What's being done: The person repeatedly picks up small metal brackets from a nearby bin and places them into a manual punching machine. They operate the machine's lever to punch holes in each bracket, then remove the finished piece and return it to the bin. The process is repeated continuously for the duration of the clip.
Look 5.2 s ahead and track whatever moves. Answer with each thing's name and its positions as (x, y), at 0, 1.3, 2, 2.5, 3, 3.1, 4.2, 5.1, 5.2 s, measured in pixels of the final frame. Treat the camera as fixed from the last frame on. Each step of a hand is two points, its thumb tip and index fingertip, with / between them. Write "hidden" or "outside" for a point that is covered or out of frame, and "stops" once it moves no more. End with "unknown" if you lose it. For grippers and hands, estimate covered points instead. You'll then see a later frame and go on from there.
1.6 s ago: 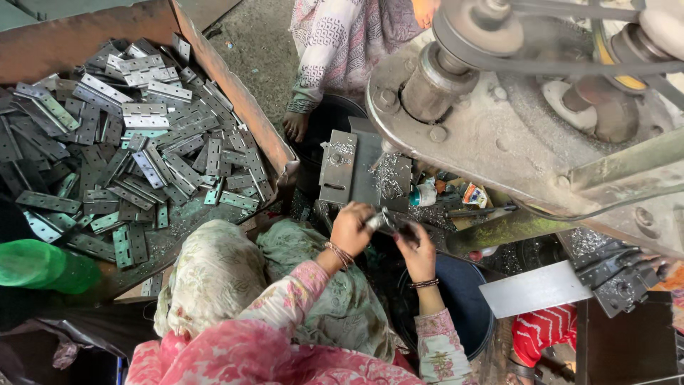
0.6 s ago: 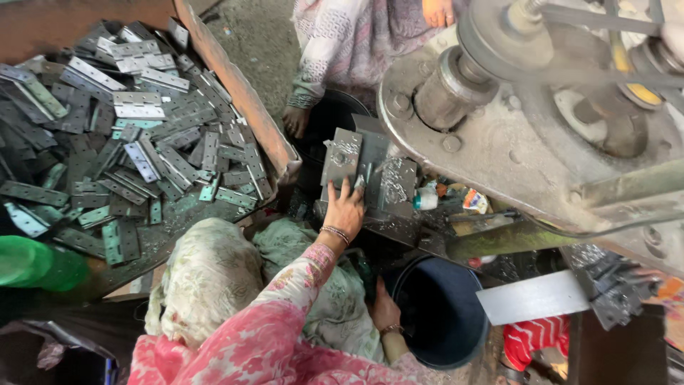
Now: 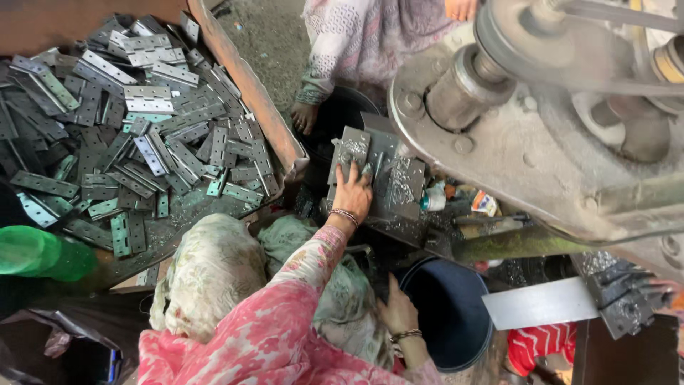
steel hinge bracket: (378, 167) (375, 147) (375, 147) (375, 147) (375, 147) (375, 147) (375, 147) hidden hidden
steel hinge bracket: (128, 233) (128, 233) (113, 220) (290, 178) (372, 185) (373, 180) (378, 160) stops
machine lever with green wrapped grip: (381, 287) (386, 260) (385, 257) (383, 272) (384, 276) (385, 275) (384, 277) (374, 280) (379, 281)
left hand: (367, 191)/(364, 186) (237, 177)/(233, 171) (116, 217)/(82, 216) (285, 186)/(279, 171) (375, 221)/(371, 209) (376, 213)/(374, 199) (369, 198)/(365, 189) (371, 181)/(369, 173) (370, 184)/(368, 174)
right hand: (378, 297)/(393, 270) (384, 281)/(398, 255) (382, 277)/(396, 253) (379, 288)/(394, 263) (382, 291)/(397, 263) (382, 292)/(397, 264) (382, 294)/(396, 267) (370, 296)/(388, 271) (376, 294)/(392, 268)

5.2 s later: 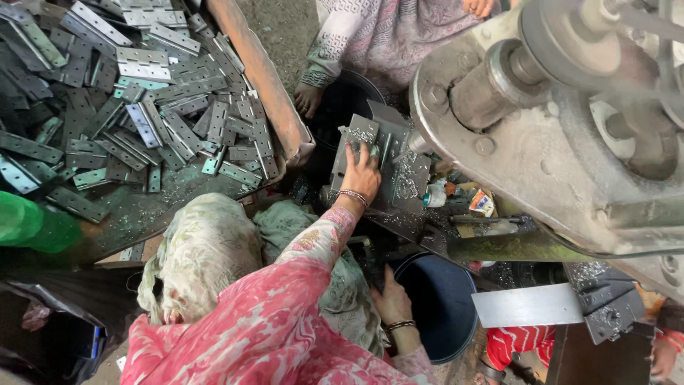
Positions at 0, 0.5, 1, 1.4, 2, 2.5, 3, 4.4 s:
steel hinge bracket: (386, 149) (387, 149) (391, 140) (378, 182) (395, 230) (373, 190) (379, 174) (380, 163)
left hand: (378, 177)/(375, 166) (380, 172)/(377, 163) (386, 158)/(383, 149) (369, 203)/(369, 189) (373, 245)/(380, 230) (361, 194)/(366, 174) (375, 204)/(369, 193) (373, 190)/(370, 182)
right hand: (372, 287)/(389, 263) (367, 287)/(386, 259) (361, 284)/(381, 257) (374, 286)/(390, 261) (395, 256)/(413, 235) (381, 224)/(382, 198) (378, 289)/(393, 259) (363, 287)/(382, 264)

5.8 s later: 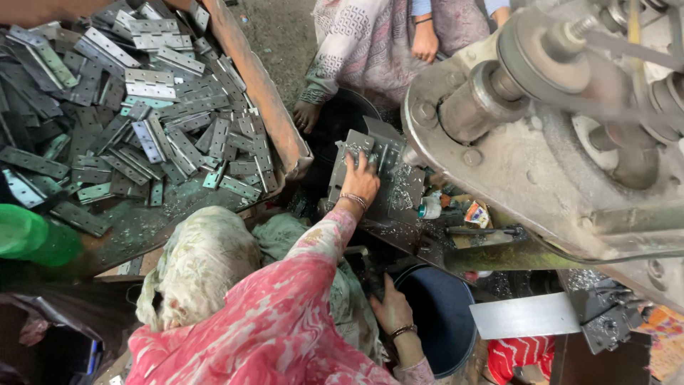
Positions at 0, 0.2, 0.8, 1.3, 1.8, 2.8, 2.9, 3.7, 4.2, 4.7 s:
steel hinge bracket: (240, 189) (240, 189) (240, 189) (229, 187) (218, 186) stops
machine lever with green wrapped grip: (375, 284) (366, 286) (381, 266) stops
left hand: (378, 182)/(374, 176) (380, 175)/(378, 166) (286, 165)/(287, 161) (233, 180)/(250, 166) (202, 189)/(205, 163) (210, 191)/(206, 166) (214, 195)/(207, 167) (200, 192)/(208, 165) (202, 183)/(211, 168) (204, 180)/(212, 169)
right hand: (371, 298)/(387, 273) (361, 296)/(381, 268) (377, 285)/(394, 260) (378, 281)/(395, 256) stops

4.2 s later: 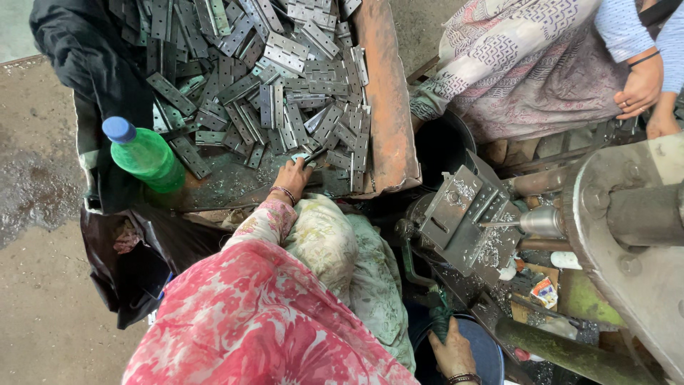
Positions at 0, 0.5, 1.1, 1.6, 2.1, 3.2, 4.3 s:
steel hinge bracket: (312, 176) (313, 176) (316, 159) (455, 249) (461, 238) (475, 223) (490, 212)
machine lever with green wrapped grip: (439, 319) (439, 317) (435, 315) (434, 330) (431, 336) (422, 334) (417, 331)
left hand: (303, 175)/(315, 163) (308, 174)/(317, 165) (316, 165)/(320, 139) (448, 287)/(459, 262) (462, 272)/(469, 250) (463, 259)/(458, 247) (483, 233)/(478, 224)
right hand: (431, 334)/(454, 319) (430, 332)/(453, 316) (428, 336)/(448, 320) (425, 345)/(447, 325) (424, 353)/(448, 325) (412, 349)/(439, 326) (408, 340)/(436, 322)

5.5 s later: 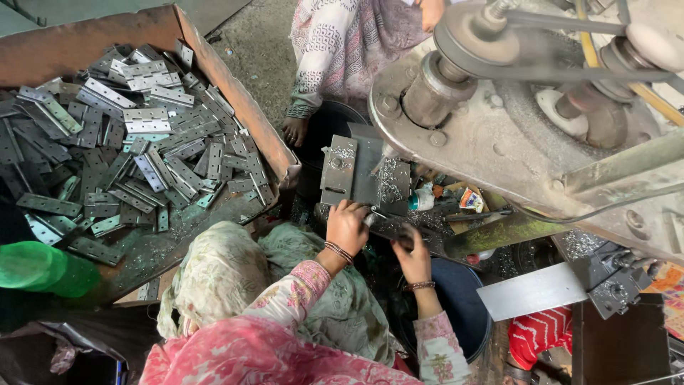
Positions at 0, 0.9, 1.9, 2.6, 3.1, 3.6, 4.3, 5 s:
steel hinge bracket: (387, 222) (364, 184) (367, 168) (369, 150) (366, 143) stops
steel hinge bracket: hidden hidden hidden hidden hidden hidden (151, 212) (216, 186)
machine lever with green wrapped grip: hidden (381, 271) (380, 276) (372, 278) (383, 268) (385, 259) (383, 257) (379, 259)
left hand: (367, 223)/(368, 211) (366, 208)/(357, 197) (362, 191)/(359, 185) (366, 162)/(363, 158) (330, 185)/(330, 174) (157, 191)/(125, 176) (148, 219)/(122, 211) (199, 198)/(185, 173)
right hand: (391, 239)/(403, 220) (378, 282)/(391, 255) (378, 291)/(391, 266) (368, 288)/(383, 262) (378, 281)/(390, 258) (383, 274)/(394, 252) (382, 271)/(392, 251) (378, 277)/(391, 256)

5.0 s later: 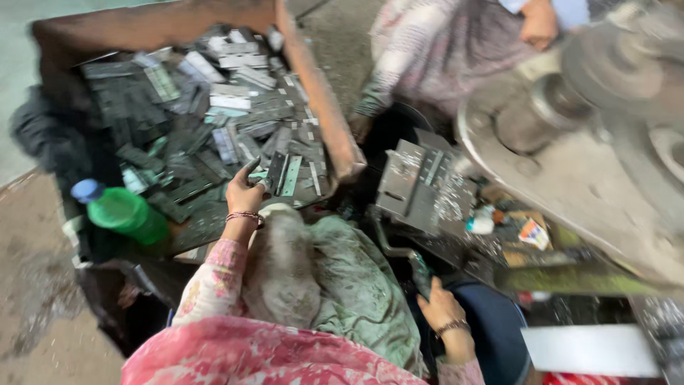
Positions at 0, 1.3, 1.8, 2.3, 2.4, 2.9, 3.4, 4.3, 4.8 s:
steel hinge bracket: (281, 174) (426, 194) (425, 190) (428, 184) (428, 184) (429, 183) (432, 174) (429, 186) (411, 227)
machine lever with green wrapped grip: (422, 278) (421, 288) (414, 295) (412, 294) (417, 292) (409, 296) (406, 294) (418, 292) (415, 290)
left hand: (264, 183)/(256, 157) (419, 222)/(425, 206) (415, 217)/(424, 200) (420, 208)/(417, 201) (419, 210)/(415, 204) (419, 205)/(416, 198) (420, 195)/(418, 191) (418, 208)/(417, 198) (406, 243)/(412, 228)
right hand: (418, 297)/(436, 278) (417, 303)/(435, 281) (410, 309)/(429, 284) (406, 307)/(428, 288) (414, 307)/(433, 285) (404, 304)/(424, 281) (400, 305)/(420, 282) (415, 307)/(432, 285) (413, 308)/(433, 285)

